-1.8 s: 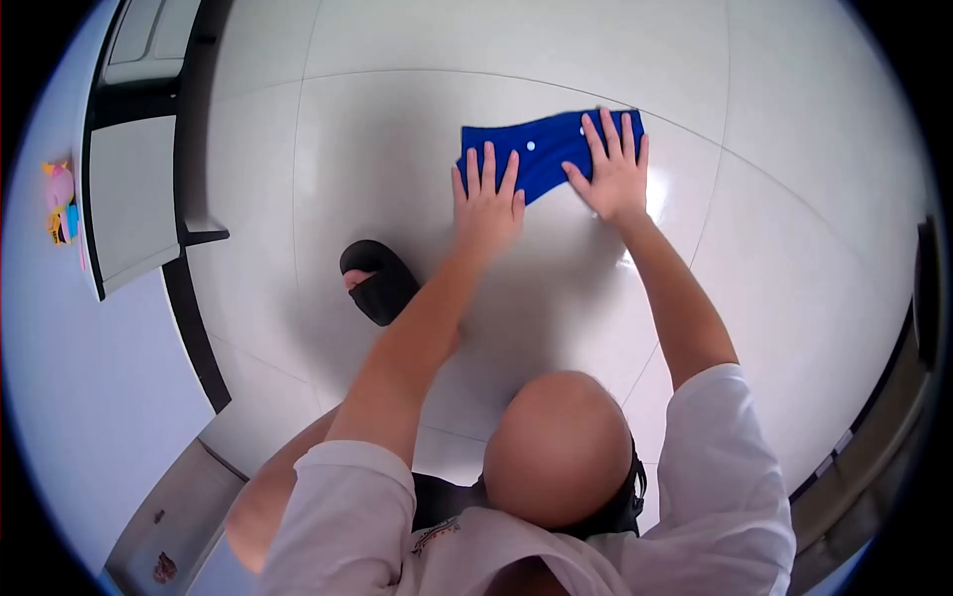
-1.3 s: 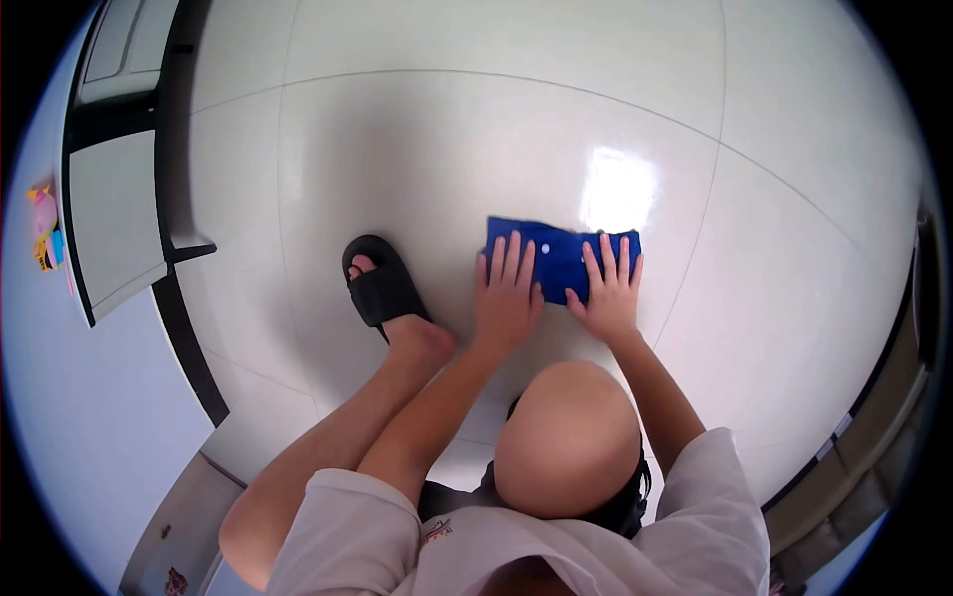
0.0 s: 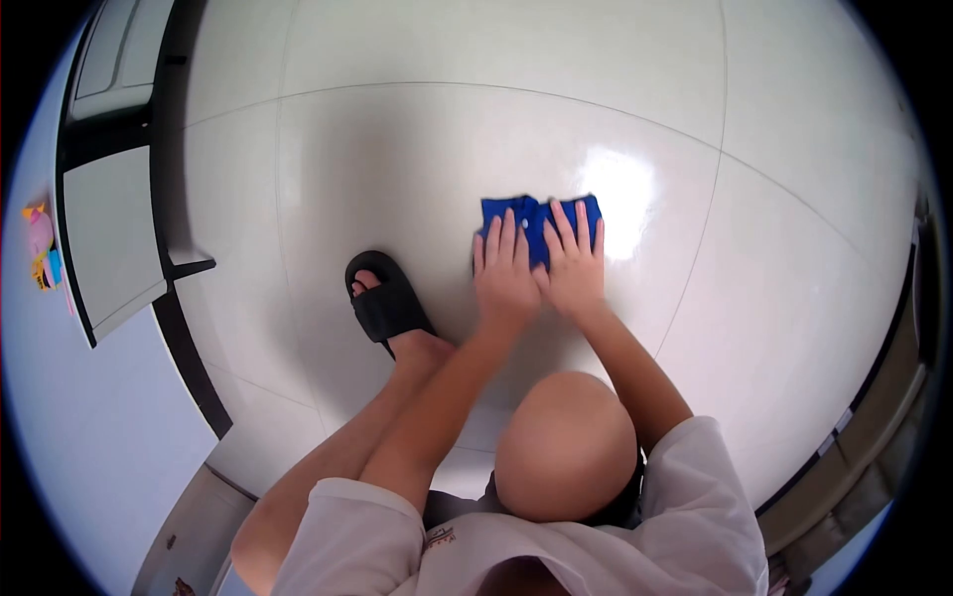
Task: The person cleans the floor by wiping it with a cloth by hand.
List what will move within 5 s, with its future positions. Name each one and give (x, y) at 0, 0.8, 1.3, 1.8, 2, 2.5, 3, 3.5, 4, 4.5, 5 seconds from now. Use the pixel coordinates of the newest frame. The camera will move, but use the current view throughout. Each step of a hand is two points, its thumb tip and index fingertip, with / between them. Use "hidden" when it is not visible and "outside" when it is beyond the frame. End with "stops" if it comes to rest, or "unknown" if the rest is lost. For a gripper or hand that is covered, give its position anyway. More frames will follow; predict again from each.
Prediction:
blue cleaning cloth: (538, 234) (500, 182) (497, 186) (502, 207) (499, 187) (504, 180) (501, 193) (498, 198) (530, 157) (560, 240) (548, 86)
left hand: (533, 261)/(518, 223) (504, 219)/(482, 186) (501, 225)/(481, 189) (506, 241)/(485, 209) (502, 224)/(482, 191) (504, 226)/(490, 192) (504, 233)/(483, 201) (500, 233)/(478, 202) (504, 187)/(502, 141) (541, 258)/(532, 218) (528, 95)/(513, 53)
right hand: (539, 262)/(545, 219) (504, 223)/(508, 177) (501, 227)/(506, 181) (506, 245)/(510, 202) (505, 226)/(509, 182) (510, 227)/(513, 192) (510, 230)/(509, 205) (505, 230)/(504, 204) (540, 183)/(538, 138) (568, 265)/(585, 218) (541, 101)/(588, 58)

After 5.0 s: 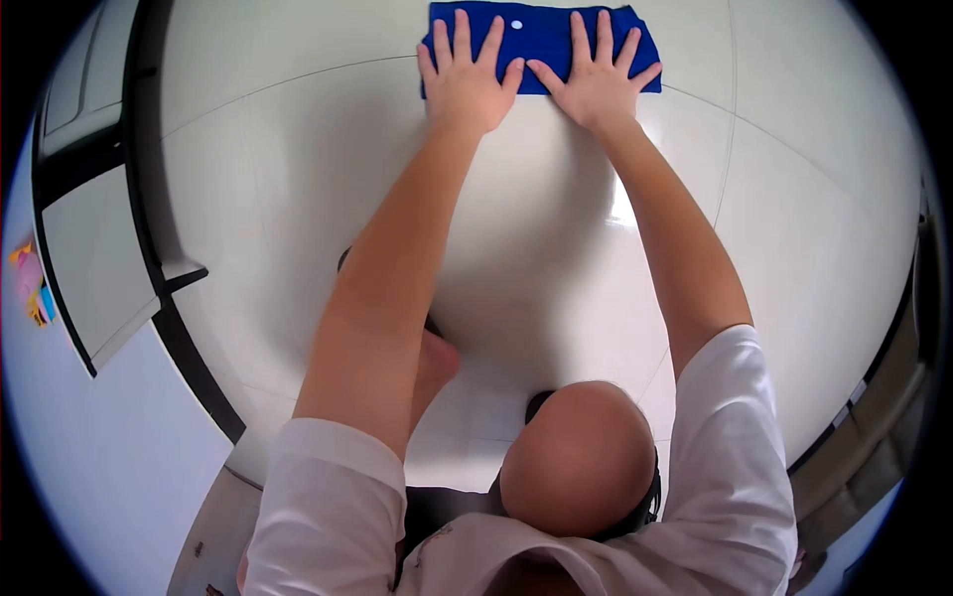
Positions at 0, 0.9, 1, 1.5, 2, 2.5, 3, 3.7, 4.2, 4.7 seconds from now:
blue cleaning cloth: (539, 49) (525, 221) (522, 223) (519, 111) (309, 95) (340, 194) (351, 227) (297, 150) (348, 226) (298, 150)
left hand: (518, 61)/(497, 17) (507, 253)/(490, 212) (506, 249)/(490, 208) (483, 120)/(491, 74) (288, 119)/(270, 92) (331, 225)/(303, 198) (362, 270)/(328, 240) (304, 183)/(273, 159) (362, 265)/(335, 234) (309, 183)/(281, 154)
right hand: (533, 66)/(582, 17) (519, 252)/(546, 194) (518, 250)/(546, 191) (494, 139)/(559, 100) (303, 113)/(320, 57) (352, 214)/(348, 159) (366, 250)/(346, 192) (306, 165)/(283, 114) (364, 251)/(333, 202) (316, 163)/(284, 121)

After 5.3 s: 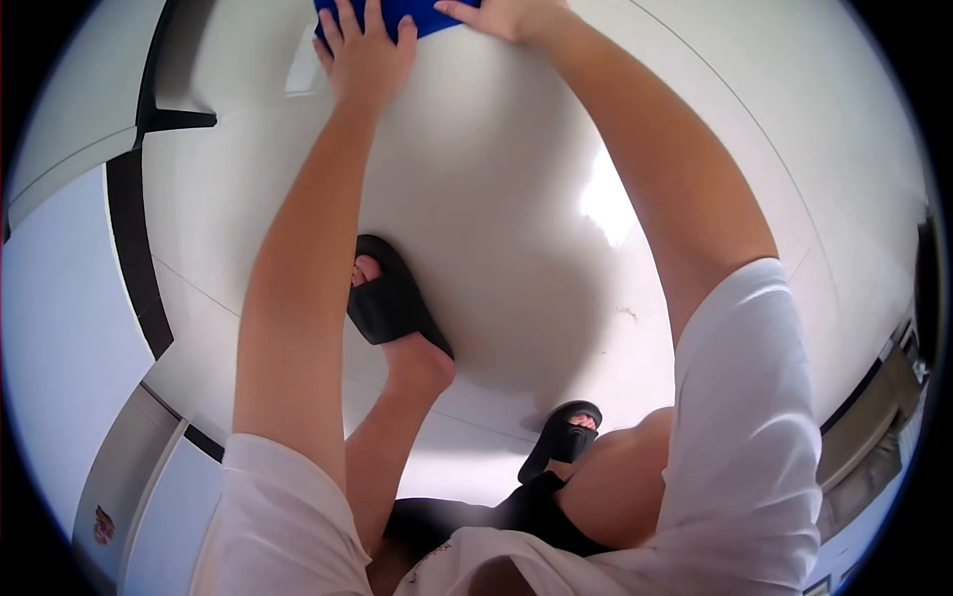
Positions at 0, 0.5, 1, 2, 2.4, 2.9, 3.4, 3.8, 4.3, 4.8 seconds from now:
blue cleaning cloth: (410, 10) (548, 144) (626, 262) (702, 293) (672, 327) (779, 239) (776, 239) (777, 235) (700, 294) (567, 347)
left hand: (404, 22)/outside (536, 197)/(493, 158) (599, 294)/(581, 257) (695, 299)/(712, 257) (670, 324)/(684, 287) (777, 237)/(793, 202) (770, 240)/(785, 204) (764, 240)/(781, 205) (681, 289)/(710, 261) (533, 352)/(557, 325)
right hand: (439, 5)/outside (563, 166)/(566, 98) (633, 291)/(654, 240) (681, 318)/(719, 298) (659, 341)/(695, 327) (787, 237)/(820, 237) (789, 234)/(819, 229) (787, 230)/(819, 228) (706, 297)/(744, 300) (574, 349)/(624, 338)

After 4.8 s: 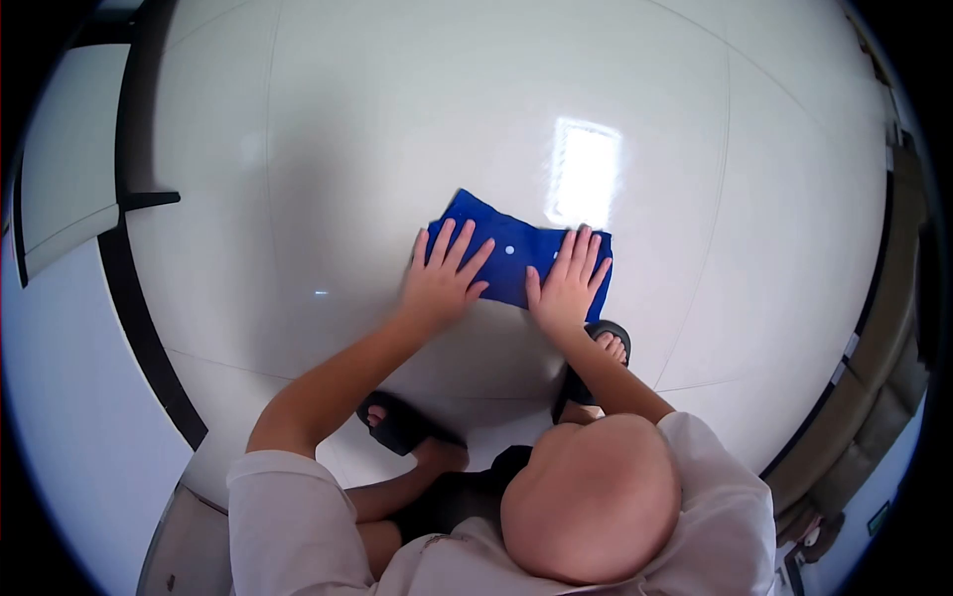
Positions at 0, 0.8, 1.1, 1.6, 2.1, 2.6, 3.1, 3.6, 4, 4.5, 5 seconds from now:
blue cleaning cloth: (520, 261) (499, 51) (454, 125) (426, 194) (329, 81) (306, 195) (286, 147) (278, 258) (289, 322) (276, 322) (234, 309)
left hand: (487, 281)/(493, 238) (467, 54)/(454, 12) (417, 144)/(407, 97) (407, 216)/(384, 170) (306, 101)/(278, 74) (296, 217)/(273, 184) (272, 155)/(249, 125) (270, 276)/(243, 250) (297, 357)/(269, 342) (297, 337)/(273, 317) (248, 309)/(225, 298)
right hand: (533, 264)/(576, 228) (506, 40)/(551, 8) (452, 134)/(480, 80) (435, 192)/(452, 134) (332, 71)/(353, 21) (307, 202)/(308, 153) (283, 145)/(288, 100) (278, 264)/(278, 216) (281, 336)/(263, 292) (289, 328)/(268, 294) (245, 305)/(223, 284)

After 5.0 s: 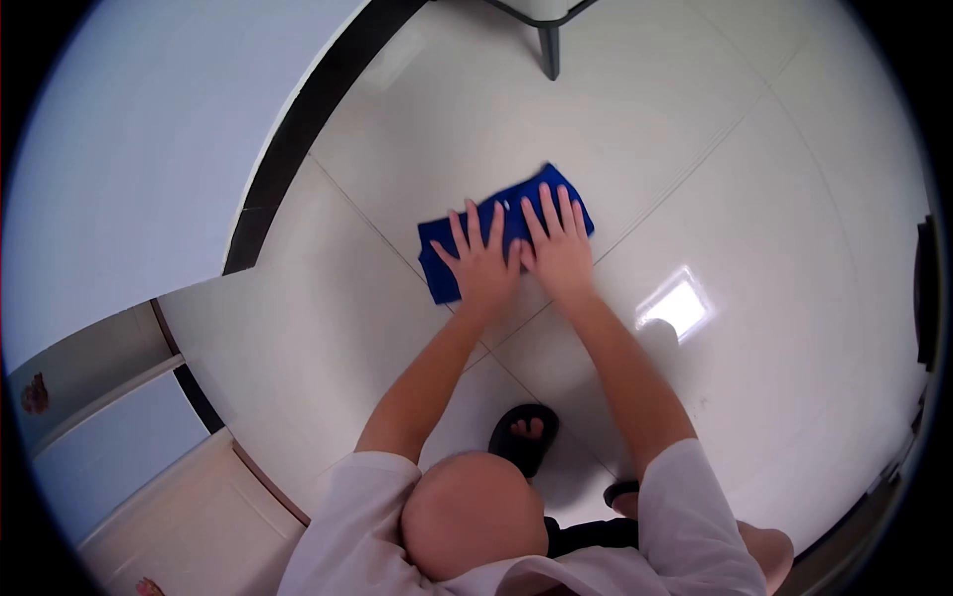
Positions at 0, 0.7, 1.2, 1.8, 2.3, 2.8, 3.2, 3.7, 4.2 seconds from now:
blue cleaning cloth: (503, 229) (380, 119) (397, 96) (554, 157) (621, 64) (697, 96) (691, 161) (642, 248) (688, 193)
left hand: (515, 244)/(497, 207) (389, 104)/(364, 95) (416, 87)/(384, 80) (581, 173)/(561, 138) (659, 64)/(631, 35) (723, 121)/(723, 94) (706, 198)/(722, 173) (644, 287)/(672, 261) (703, 195)/(723, 154)
right hand: (525, 242)/(526, 201) (693, 205)/(729, 193) (684, 212)/(719, 201) unknown

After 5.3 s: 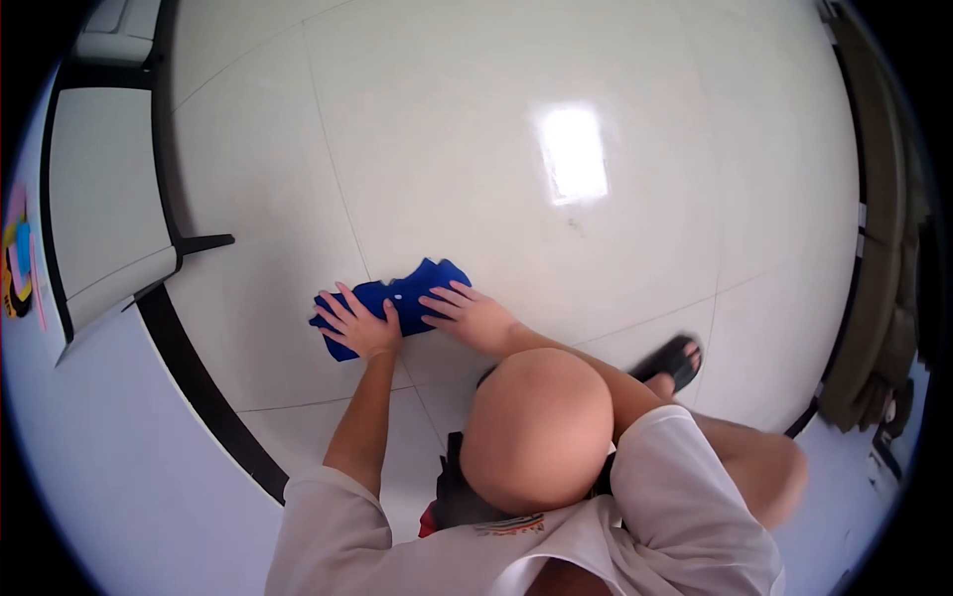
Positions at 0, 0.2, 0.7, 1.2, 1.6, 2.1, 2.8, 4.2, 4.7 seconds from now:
blue cleaning cloth: (392, 307) (396, 309) (419, 290) (596, 242) (655, 285) (664, 207) (659, 232) (677, 252) (733, 251)
left hand: (384, 301)/(337, 283) (385, 299)/(341, 283) (414, 289)/(375, 306) (624, 252)/(583, 242) (658, 330)/(662, 293) (662, 224)/(662, 191) (646, 260)/(654, 225) (638, 267)/(643, 252) (714, 226)/(700, 216)
right hand: (450, 329)/(427, 317) (445, 335)/(424, 316) (445, 293)/(430, 265) (616, 230)/(604, 213) (684, 303)/(681, 286) (681, 221)/(685, 212) (691, 280)/(685, 255) (701, 281)/(698, 268) (767, 267)/(760, 264)

